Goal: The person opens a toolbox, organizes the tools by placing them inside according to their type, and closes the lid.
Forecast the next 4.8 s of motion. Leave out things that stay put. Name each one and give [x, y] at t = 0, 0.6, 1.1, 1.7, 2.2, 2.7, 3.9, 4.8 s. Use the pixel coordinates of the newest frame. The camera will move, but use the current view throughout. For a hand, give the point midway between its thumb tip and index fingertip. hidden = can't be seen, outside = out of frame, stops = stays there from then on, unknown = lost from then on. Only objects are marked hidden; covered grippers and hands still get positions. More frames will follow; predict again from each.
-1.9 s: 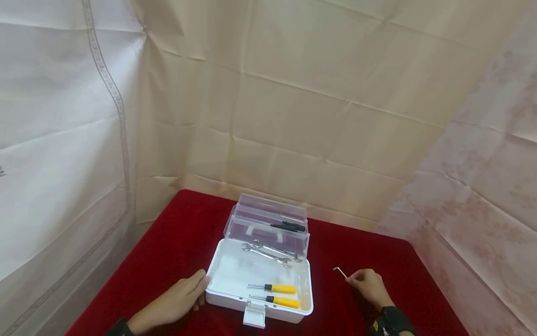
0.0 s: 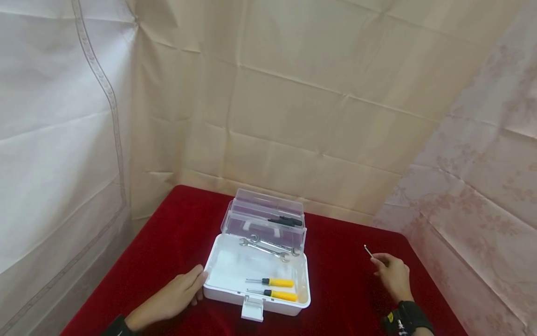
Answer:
small silver hex key: [368, 251] [361, 251] [356, 245] [352, 238] [346, 232] [335, 224] [306, 212] [288, 209]
right hand: [372, 258] [367, 255] [362, 250] [358, 243] [352, 237] [341, 230] [311, 215] [295, 211]

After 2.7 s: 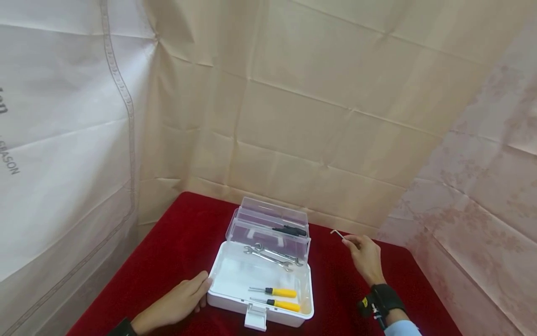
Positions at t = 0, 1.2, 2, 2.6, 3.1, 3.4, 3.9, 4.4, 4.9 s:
small silver hex key: [339, 234] [311, 221] [293, 217] [283, 218] stops
right hand: [345, 240] [315, 224] [299, 219] [291, 220] [291, 219] [319, 221] [344, 262] [316, 239] [303, 251]

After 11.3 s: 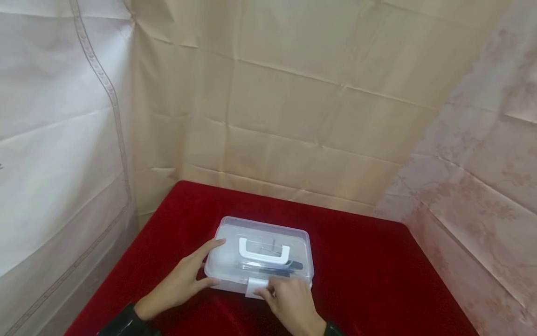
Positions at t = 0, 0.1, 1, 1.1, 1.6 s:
right hand: [262, 293] [264, 290] [256, 272] [256, 273] unknown

